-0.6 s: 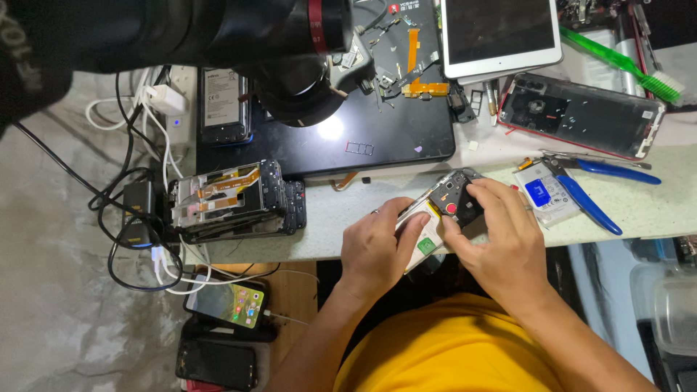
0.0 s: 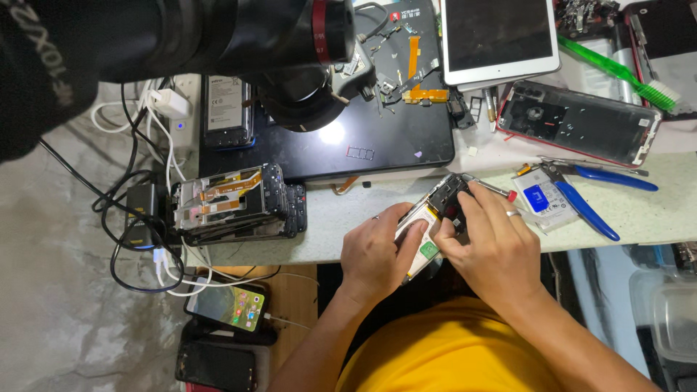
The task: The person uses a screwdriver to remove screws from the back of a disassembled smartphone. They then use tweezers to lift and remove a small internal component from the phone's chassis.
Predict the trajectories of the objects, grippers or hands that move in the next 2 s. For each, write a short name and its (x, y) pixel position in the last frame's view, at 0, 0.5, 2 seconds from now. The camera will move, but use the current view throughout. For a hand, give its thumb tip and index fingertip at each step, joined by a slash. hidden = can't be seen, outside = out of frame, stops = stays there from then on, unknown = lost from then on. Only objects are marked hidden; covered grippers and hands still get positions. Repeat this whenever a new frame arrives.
small black motherboard cover: (450, 196) (482, 189) (499, 186)
right hand: (450, 220)/(465, 193) (502, 193)/(497, 178) (512, 172)/(501, 169)

